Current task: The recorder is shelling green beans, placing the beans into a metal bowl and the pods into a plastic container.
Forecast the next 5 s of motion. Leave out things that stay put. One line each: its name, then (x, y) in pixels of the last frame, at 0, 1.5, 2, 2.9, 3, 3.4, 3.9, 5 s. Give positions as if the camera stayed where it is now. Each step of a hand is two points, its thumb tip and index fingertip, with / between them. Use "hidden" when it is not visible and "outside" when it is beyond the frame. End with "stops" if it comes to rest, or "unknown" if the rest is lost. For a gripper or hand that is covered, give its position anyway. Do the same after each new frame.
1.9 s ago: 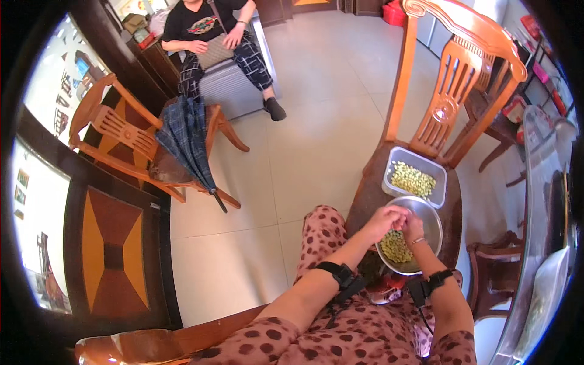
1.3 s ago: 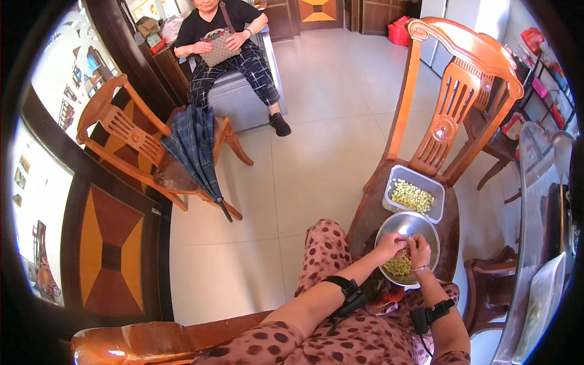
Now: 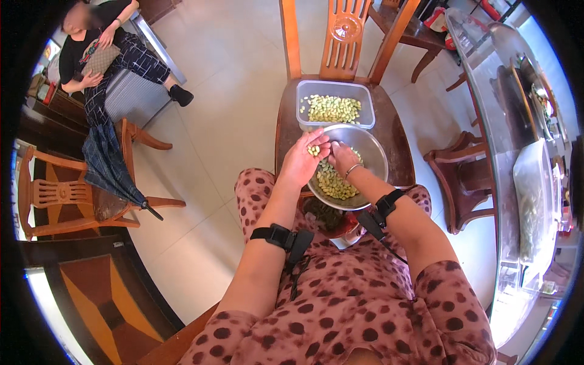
left hand: (305, 132)/(322, 131) (311, 136)/(314, 142) (319, 140)/(326, 141) (340, 161)/(344, 158) (349, 163)/(352, 160) (325, 146)/(329, 147) (329, 145)/(334, 150) (342, 155)/(342, 157)
right hand: (331, 157)/(333, 149) (336, 153)/(336, 149) (340, 152)/(340, 147) (343, 157)/(345, 153) (352, 159)/(354, 157) (332, 150)/(333, 146) (334, 151)/(336, 151) (352, 151)/(354, 154)

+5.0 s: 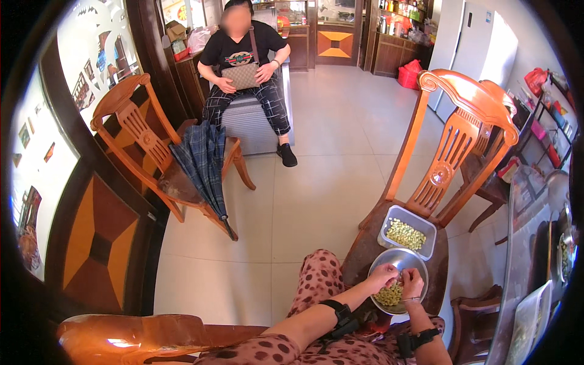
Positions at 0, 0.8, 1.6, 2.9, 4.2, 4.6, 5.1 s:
right hand: (405, 271)/(405, 274) (391, 282)/(393, 277) (401, 273)/(401, 276) (393, 283)/(396, 280) (404, 268)/(405, 274) (407, 267)/(407, 274) (414, 261)/(411, 268)

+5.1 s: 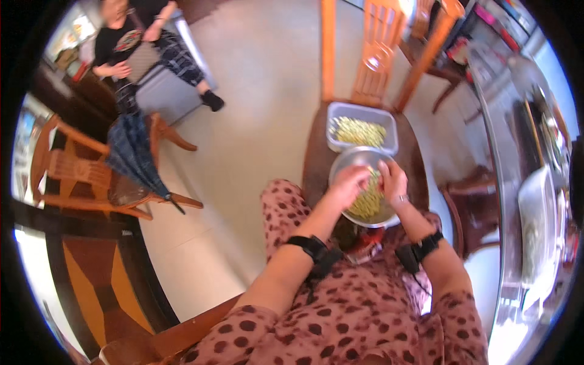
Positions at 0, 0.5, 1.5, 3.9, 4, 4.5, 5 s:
left hand: (370, 171)/(371, 170) (363, 174)/(364, 171) (361, 177)/(366, 179) (373, 179)/(374, 184) (372, 180)/(371, 183) (358, 164)/(361, 174) (366, 172)/(371, 172)
right hand: (383, 164)/(383, 172) (386, 175)/(383, 176) (373, 179)/(375, 176) (377, 176)/(380, 181) (377, 176)/(381, 182) (363, 184)/(360, 173) (370, 177)/(372, 177)

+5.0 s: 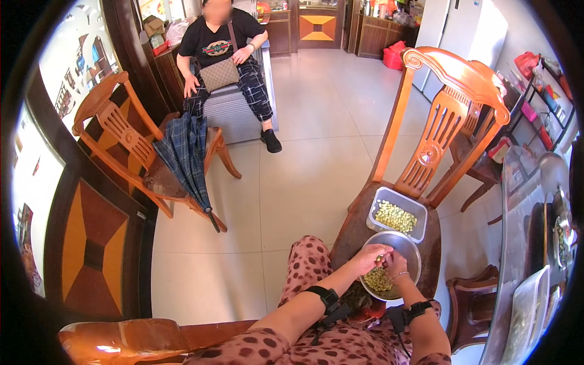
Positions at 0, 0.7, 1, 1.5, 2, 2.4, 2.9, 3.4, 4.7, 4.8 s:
handful of shelled green beans: (379, 260) (379, 261) (379, 261) (377, 254) (375, 256) (373, 252) (368, 243) (376, 257) (378, 264) (372, 258)
left hand: (386, 248)/(391, 250) (391, 257)/(390, 260) (385, 249)/(386, 247) (383, 243)/(391, 244) (379, 243)/(387, 244) (379, 240)/(386, 241) (374, 229)/(380, 230) (385, 244)/(388, 248) (384, 253)/(387, 258) (377, 247)/(379, 249)
right hand: (387, 254)/(388, 254) (394, 256)/(394, 260) (398, 256)/(400, 254) (404, 258)/(402, 257) (394, 248)/(397, 246) (403, 245)/(405, 244) (385, 256)/(385, 254) (384, 256)/(389, 252) (397, 283)/(400, 282) (396, 280)/(399, 278)

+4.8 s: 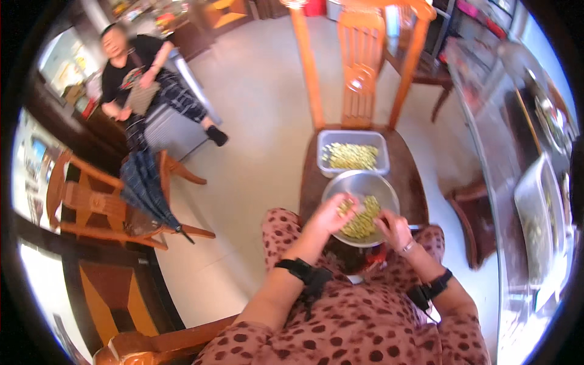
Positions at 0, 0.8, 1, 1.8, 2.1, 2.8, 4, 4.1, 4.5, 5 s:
left hand: (345, 194)/(348, 196) (335, 143)/(336, 144) (328, 140)/(331, 142) (353, 238)/(354, 212) (348, 206)/(349, 208) (350, 200)/(359, 198) (356, 205)/(356, 204) (355, 204)/(355, 203) (354, 200)/(362, 200) (360, 206)/(365, 202)
right hand: (378, 222)/(381, 219) (391, 230)/(390, 228) (392, 230)/(389, 229) (373, 229)/(375, 224) (359, 216)/(361, 212) (363, 215)/(362, 208) (377, 208)/(377, 203) (377, 209)/(376, 203) (363, 209)/(365, 198) (370, 212)/(365, 205)

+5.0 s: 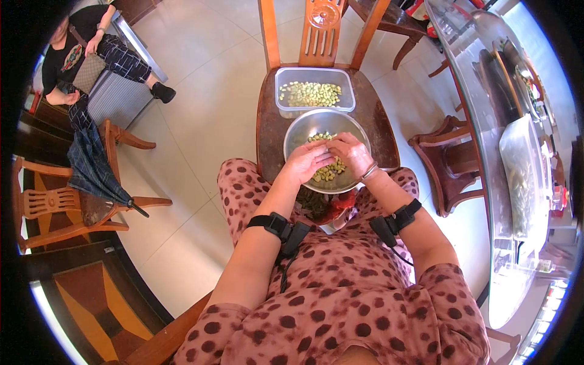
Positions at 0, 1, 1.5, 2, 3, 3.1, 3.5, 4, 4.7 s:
handful of shelled green beans: (312, 150) (307, 146) (302, 141) hidden hidden hidden hidden hidden hidden
left hand: (324, 147)/(329, 143) (301, 125)/(315, 127) (298, 122)/(307, 123) (269, 77)/(283, 86) (407, 197)/(405, 195) (407, 196)/(404, 192) (383, 230)/(391, 198) (392, 149)/(411, 162) (355, 177)/(359, 175)
right hand: (336, 153)/(331, 145) (338, 205)/(337, 201) (355, 202)/(352, 197) (369, 187)/(367, 182) (358, 166)/(349, 164) (361, 168)/(352, 165) (397, 205)/(371, 204) (390, 156)/(397, 135) (380, 168)/(379, 160)

